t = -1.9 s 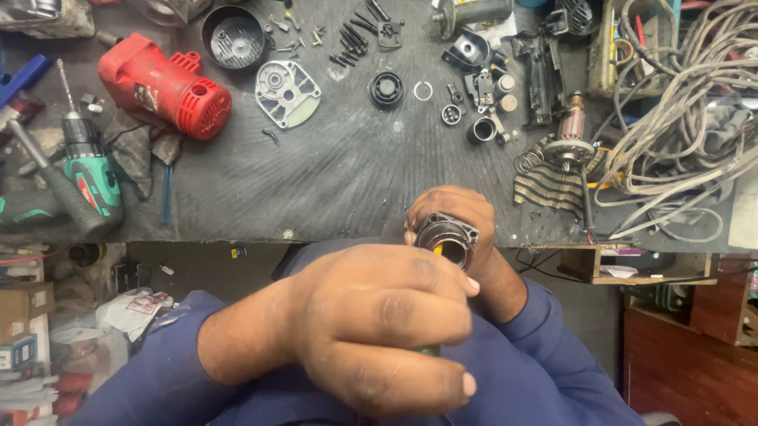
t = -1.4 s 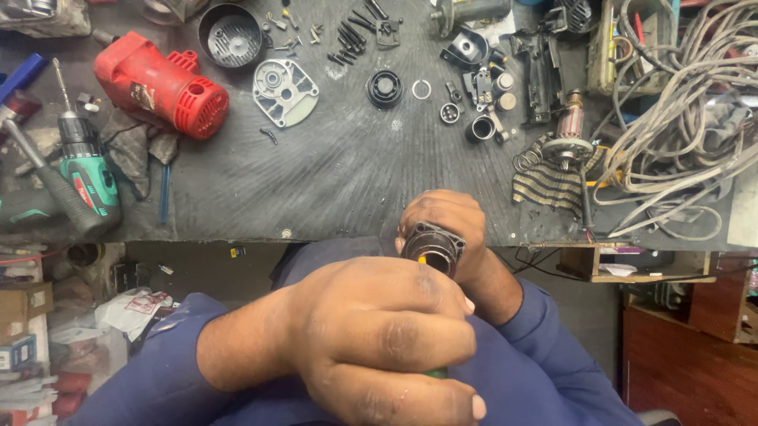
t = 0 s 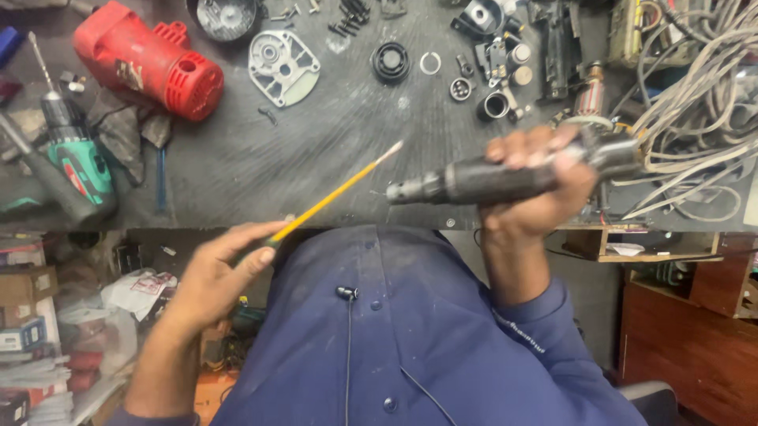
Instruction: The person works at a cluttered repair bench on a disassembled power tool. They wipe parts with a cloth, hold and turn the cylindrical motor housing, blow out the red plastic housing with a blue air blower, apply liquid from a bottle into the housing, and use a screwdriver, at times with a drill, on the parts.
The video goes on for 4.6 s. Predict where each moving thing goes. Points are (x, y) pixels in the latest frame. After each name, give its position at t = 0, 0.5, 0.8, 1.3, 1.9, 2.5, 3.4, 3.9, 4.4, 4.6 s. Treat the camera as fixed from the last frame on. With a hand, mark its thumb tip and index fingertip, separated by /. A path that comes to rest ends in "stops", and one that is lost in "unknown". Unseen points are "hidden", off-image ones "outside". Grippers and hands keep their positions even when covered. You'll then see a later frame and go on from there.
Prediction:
black cylindrical tool housing: (515, 178) (502, 199) (487, 228) (502, 247) (512, 181) (524, 181) (427, 381) (437, 367) (444, 351) (448, 347)
yellow screwdriver with green handle: (310, 213) (276, 255) (292, 249) (337, 218) (376, 227) (380, 234) hidden hidden (339, 263) (337, 261)
left hand: (265, 262)/(276, 230) (242, 282)/(250, 255) (261, 273)/(264, 247) (322, 222)/(323, 218) (359, 243)/(354, 193) (348, 231)/(346, 239) (347, 250)/(340, 263) (344, 249)/(339, 259) (340, 242)/(335, 254) (339, 240)/(334, 253)
right hand: (560, 159)/(552, 152) (579, 172)/(564, 169) (557, 206)/(538, 205) (551, 257)/(550, 226) (555, 158)/(542, 149) (579, 152)/(564, 148) (389, 413)/(399, 393) (391, 402)/(406, 386) (394, 387)/(413, 371) (397, 381)/(415, 367)

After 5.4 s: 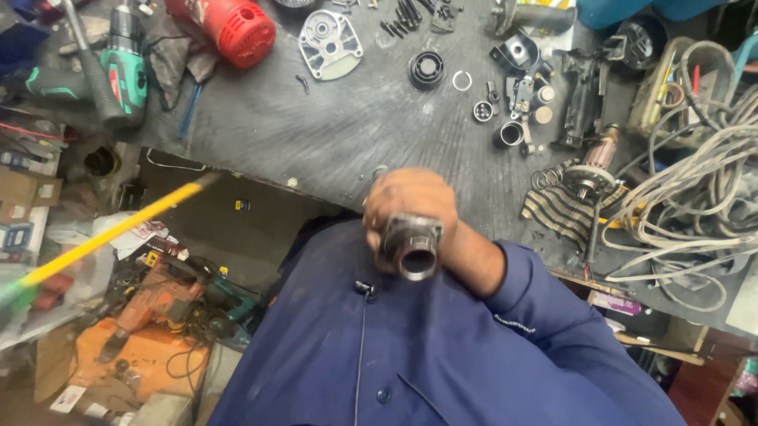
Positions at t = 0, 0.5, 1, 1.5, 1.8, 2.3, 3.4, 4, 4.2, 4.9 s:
black cylindrical tool housing: (410, 233) (418, 194) (418, 199) (415, 229) (415, 234) (416, 239) (416, 225) (418, 222) (421, 219) (414, 220)
yellow screwdriver with green handle: (77, 253) (376, 331) (394, 312) (406, 296) (410, 296) (413, 301) (409, 282) (414, 269) (416, 279) (400, 291)
left hand: (113, 352)/(119, 320) outside/(308, 421) outside outside outside/(416, 421) outside/(415, 416) outside/(413, 416) (425, 415)/(426, 396) outside/(416, 406) outside/(380, 411)
right hand: (366, 227)/(379, 226) (379, 189)/(395, 185) (379, 190)/(397, 190) (373, 213)/(391, 212) (370, 222)/(389, 219) (375, 229)/(391, 223) (379, 215)/(395, 208) (384, 211)/(398, 204) (383, 208)/(399, 201) (378, 213)/(392, 205)

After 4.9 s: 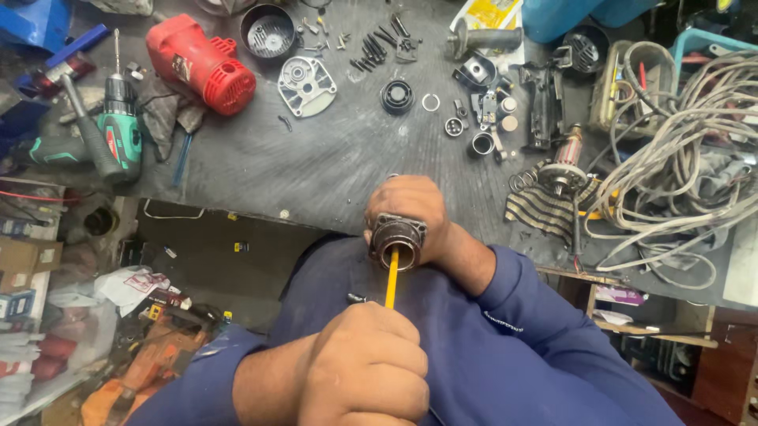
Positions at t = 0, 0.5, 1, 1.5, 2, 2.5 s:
black cylindrical tool housing: (398, 232) (393, 253) (363, 227) (341, 257) (316, 246) (205, 340)
yellow screwdriver with green handle: (390, 296) (384, 295) (249, 300) (182, 215) (218, 228) (245, 252)
left hand: outside/(382, 411) outside/(392, 416) (46, 375)/(114, 357) (67, 195)/(65, 186) (138, 204)/(143, 208) (224, 218)/(231, 224)
right hand: (364, 230)/(376, 221) (355, 243)/(367, 237) (330, 225)/(343, 218) (304, 240)/(314, 241) (308, 261)/(332, 242) (158, 343)/(170, 330)

